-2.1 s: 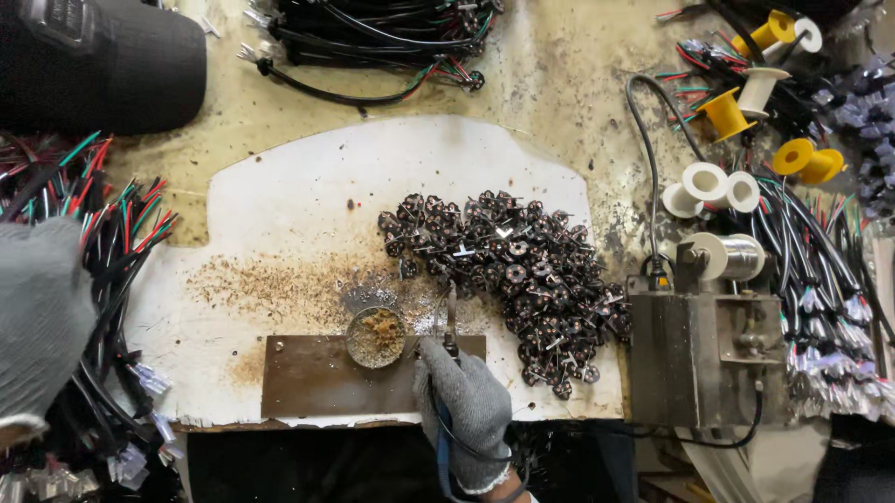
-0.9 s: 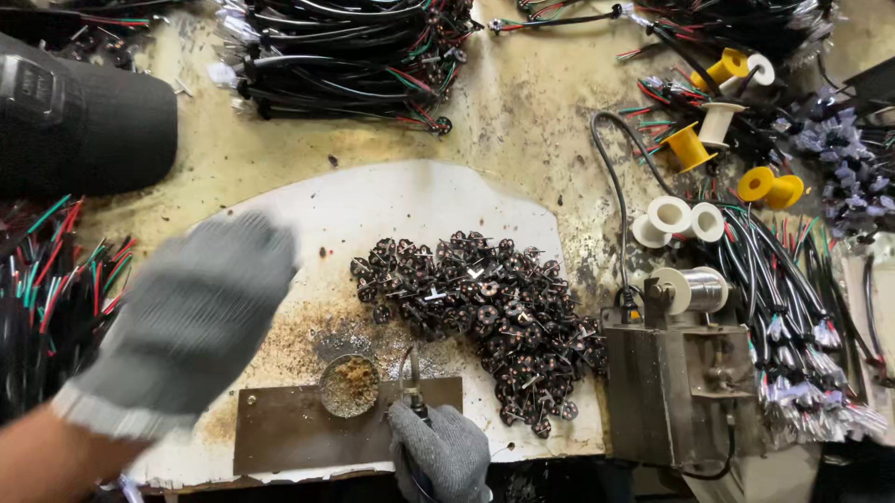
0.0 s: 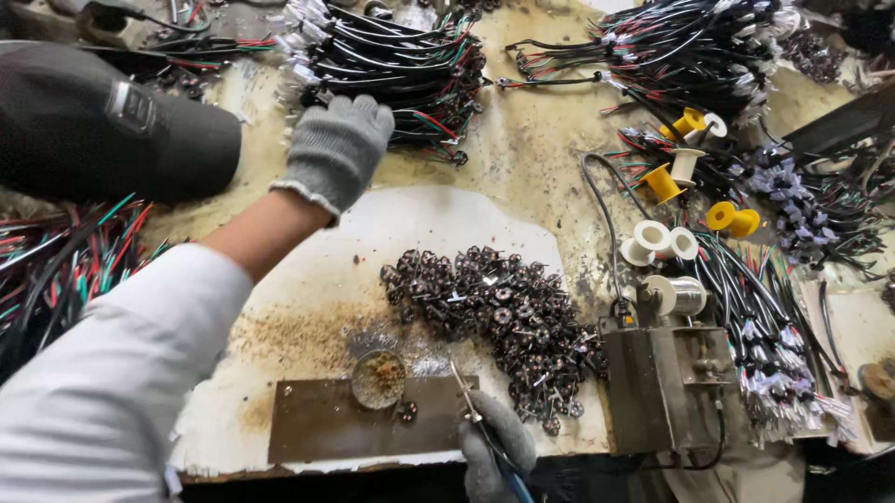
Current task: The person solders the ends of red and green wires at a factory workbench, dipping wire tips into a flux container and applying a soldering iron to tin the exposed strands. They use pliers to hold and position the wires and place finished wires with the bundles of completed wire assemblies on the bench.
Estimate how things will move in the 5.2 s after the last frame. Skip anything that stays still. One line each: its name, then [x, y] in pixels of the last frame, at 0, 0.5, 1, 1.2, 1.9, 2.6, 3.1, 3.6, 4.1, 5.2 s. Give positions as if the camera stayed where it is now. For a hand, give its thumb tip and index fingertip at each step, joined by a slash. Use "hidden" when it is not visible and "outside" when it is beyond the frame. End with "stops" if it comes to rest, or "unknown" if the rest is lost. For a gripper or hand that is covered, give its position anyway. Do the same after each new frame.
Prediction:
blue-handled soldering iron: [484, 430] [440, 441] [437, 431] [440, 430] [521, 449] [466, 499] [467, 474] [472, 474] [473, 467] [435, 473]
black cable with red and green wires: hidden hidden hidden hidden outside outside outside outside [400, 488] [358, 457]
small round black connector: [407, 411] [407, 411] [407, 411] [407, 411] [407, 411] [407, 411] [407, 411] [407, 411] [407, 411] [385, 436]
left hand: [377, 126]/[377, 121] [385, 128]/[376, 112] [413, 6]/[413, 11] [406, 29]/[397, 34] [63, 371]/[43, 368] outside outside outside [403, 491]/[402, 475] [363, 457]/[361, 440]
right hand: [467, 421]/[478, 392] [442, 450]/[450, 427] [442, 431]/[448, 410] [434, 427]/[439, 406] [491, 435]/[504, 402] outside/[450, 462] [439, 487]/[471, 421] [426, 502]/[453, 438] [429, 489]/[457, 430] [406, 466]/[416, 438]

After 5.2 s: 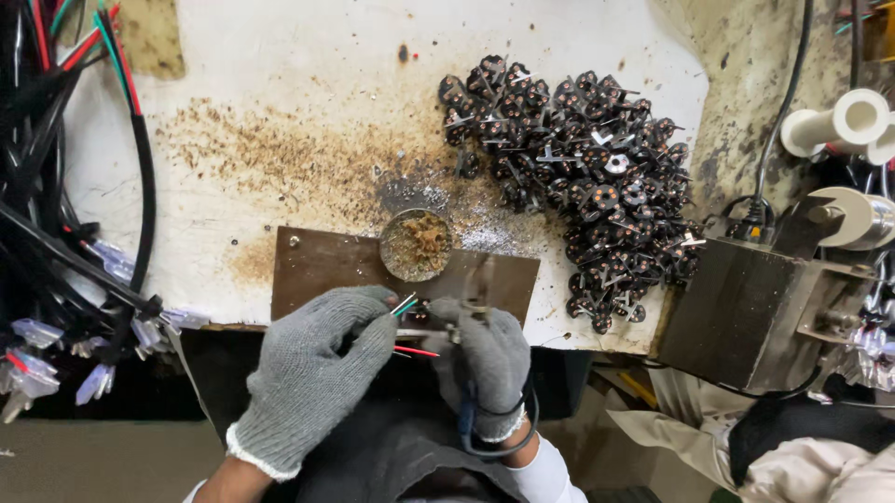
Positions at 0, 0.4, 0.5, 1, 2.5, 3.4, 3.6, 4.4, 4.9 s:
blue-handled soldering iron: [468, 356] [516, 386] [514, 386] [499, 401] [489, 393] [617, 362] [556, 356] [528, 397] [514, 393]
black cable with red and green wires: [380, 324] [401, 340] [401, 337] [389, 351] [393, 344] [393, 339] [397, 338] [406, 366] [418, 385]
small round black connector: [418, 312] [416, 307] [416, 307] [416, 307] [416, 307] [416, 307] [416, 307] [416, 345] [428, 370]
left hand: [387, 326]/[385, 304] [409, 338]/[402, 321] [409, 339]/[401, 321] [414, 338]/[403, 326] [414, 340]/[399, 327] [419, 333]/[402, 322] [416, 337]/[403, 326] [418, 403]/[409, 375] [424, 399]/[418, 389]
right hand: [434, 338]/[452, 315] [482, 391]/[489, 362] [478, 400]/[486, 368] [458, 415]/[478, 367] [457, 400]/[471, 353] [599, 327]/[593, 296] [536, 327]/[543, 313] [464, 370]/[474, 352] [458, 396]/[507, 357]

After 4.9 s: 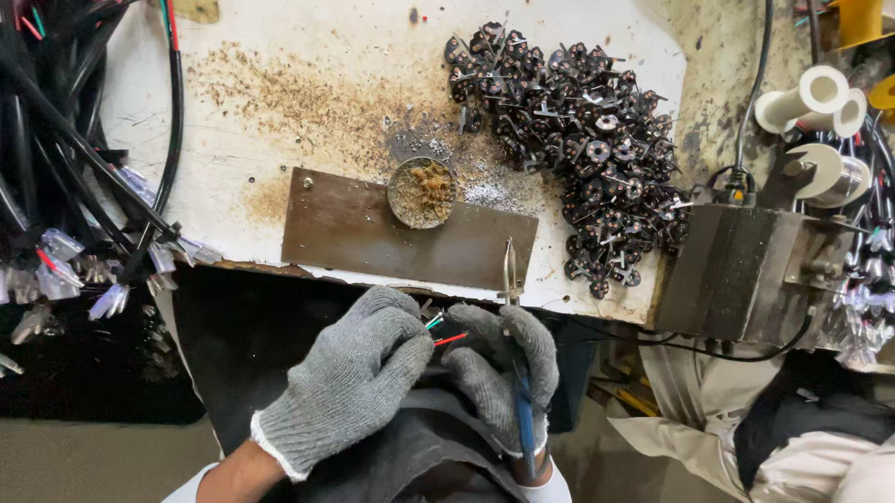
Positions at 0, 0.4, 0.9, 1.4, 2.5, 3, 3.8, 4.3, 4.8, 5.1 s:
blue-handled soldering iron: [517, 349] [497, 339] [513, 298] [515, 297] [460, 320] [456, 326] [494, 346] [499, 345] [513, 347] [507, 347]
black cable with red and green wires: [422, 338] [427, 334] [435, 300] [390, 246] [391, 268] [400, 283] [403, 287] stops
small round black connector: [434, 313] [435, 306] [442, 267] [414, 251] [418, 272] [416, 267] [411, 256] stops
left hand: [430, 346]/[423, 338] [433, 349]/[431, 330] [435, 315]/[429, 299] [403, 265]/[383, 264] [394, 279]/[388, 273] [411, 295]/[395, 289] [414, 297]/[400, 287] [418, 293]/[398, 285] stops
right hand: [461, 357]/[510, 312] [448, 342]/[487, 298] [492, 280]/[538, 257] [487, 284]/[509, 263] [423, 286]/[444, 287] [433, 280]/[431, 276] [468, 342]/[474, 318] [466, 336]/[467, 320] [476, 333]/[479, 316] [479, 340]/[479, 322]

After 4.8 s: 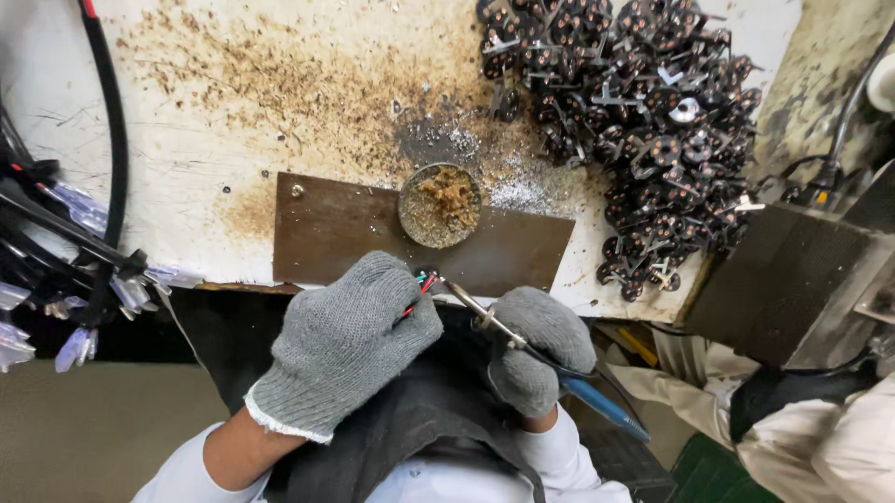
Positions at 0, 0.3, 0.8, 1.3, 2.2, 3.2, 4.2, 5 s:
blue-handled soldering iron: [531, 354] [526, 360] [504, 368] [528, 357] [728, 425] [530, 175] [493, 50] [507, 313]
black cable with red and green wires: [408, 307] [413, 309] [414, 300] [409, 298] [414, 290] [425, 262] [417, 246] [358, 285]
small round black connector: [427, 277] [432, 281] [429, 273] [426, 268] [435, 254] [446, 231] [437, 213] [382, 244]
pile of round black connectors: [632, 119] [632, 119] [632, 119] [632, 119] [632, 119] [676, 149] [646, 144] [647, 155]
left hand: [431, 308]/[407, 302] [435, 313]/[411, 300] [436, 311]/[412, 295] [437, 310]/[411, 292] [437, 293]/[410, 292] [440, 279]/[414, 277] [440, 281]/[413, 270] [375, 284]/[353, 288]
right hand: [493, 339]/[495, 312] [497, 353]/[496, 325] [483, 371]/[487, 329] [482, 359]/[486, 318] [607, 338]/[637, 339] [530, 114]/[507, 90] [462, 0]/[467, 4] [491, 276]/[498, 261]

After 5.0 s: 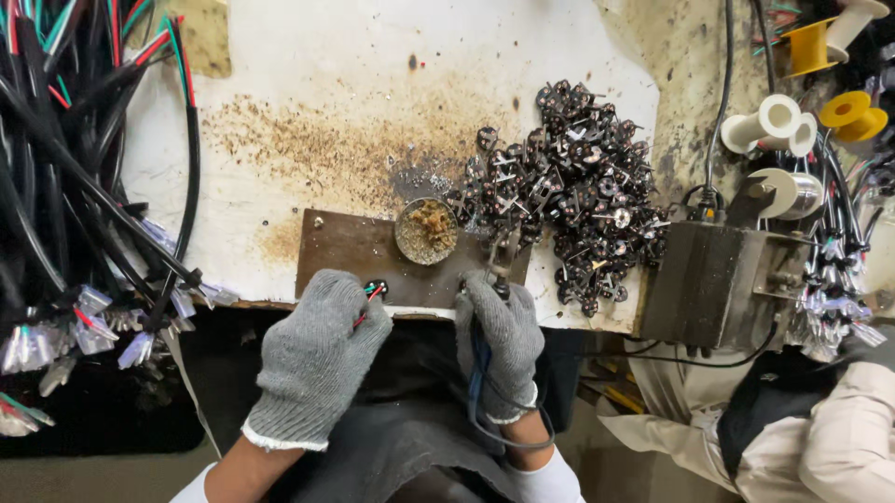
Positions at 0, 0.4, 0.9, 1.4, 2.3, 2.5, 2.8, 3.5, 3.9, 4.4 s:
blue-handled soldering iron: [487, 321] [477, 310] [464, 317] [461, 335] [462, 326] [491, 349] [526, 339] [582, 328] [538, 338] [563, 339]
black cable with red and green wires: [358, 319] [377, 327] [367, 331] [321, 314] outside outside outside outside outside hidden
black cable with red and green wires: hidden hidden hidden hidden hidden hidden hidden [81, 183] [72, 150] [442, 353]
small round black connector: [376, 289] [396, 299] [389, 303] [334, 251] outside outside outside outside outside hidden
left hand: [376, 305]/[359, 307] [399, 311]/[379, 311] [398, 315]/[378, 316] [340, 334]/[320, 300] [361, 343]/[347, 313] [313, 309]/[294, 290] [319, 324]/[304, 307] [448, 394]/[454, 371] [190, 236]/[79, 145] [414, 384]/[423, 330]
right hand: [471, 295]/[474, 277] [447, 298]/[454, 286] [442, 299]/[453, 278] [438, 323]/[435, 302] [433, 297]/[455, 271] [465, 350]/[502, 313] [489, 303]/[504, 279] [558, 314]/[569, 282] [514, 304]/[524, 280] [491, 331]/[509, 309]

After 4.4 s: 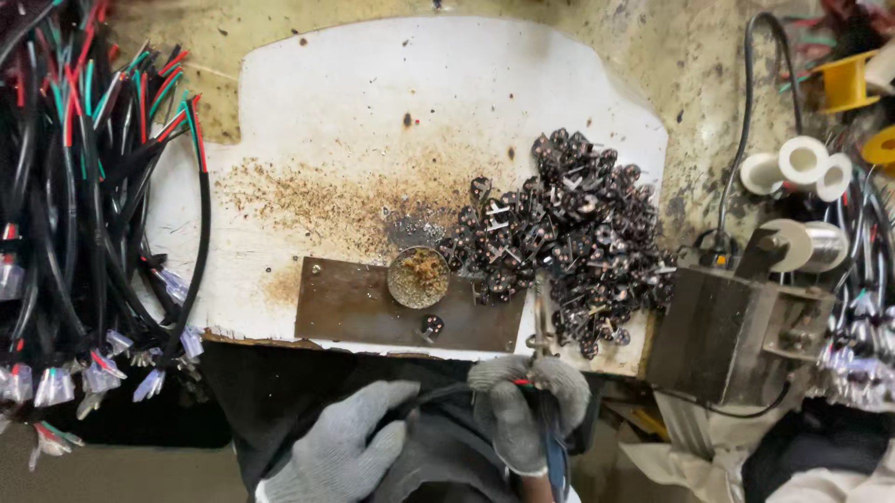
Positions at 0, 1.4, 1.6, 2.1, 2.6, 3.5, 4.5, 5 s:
blue-handled soldering iron: [548, 391] [498, 373] [505, 375] [466, 375] [528, 409] [524, 383] [514, 391] [510, 411]
black cable with red and green wires: [427, 398] [408, 406] [414, 398] [396, 312] [392, 353] stops
left hand: [403, 423]/[415, 369] [430, 391]/[430, 381] [435, 390]/[431, 376] [413, 298]/[401, 303] [406, 353]/[398, 341] [412, 345]/[402, 334] [412, 352]/[400, 344] [413, 355]/[401, 347]
right hand: [477, 378]/[497, 355] [454, 390]/[497, 331] [459, 378]/[501, 322] [446, 350]/[447, 326] [488, 383]/[486, 375] [488, 379]/[487, 357] [472, 381]/[475, 372] [476, 406]/[482, 378]

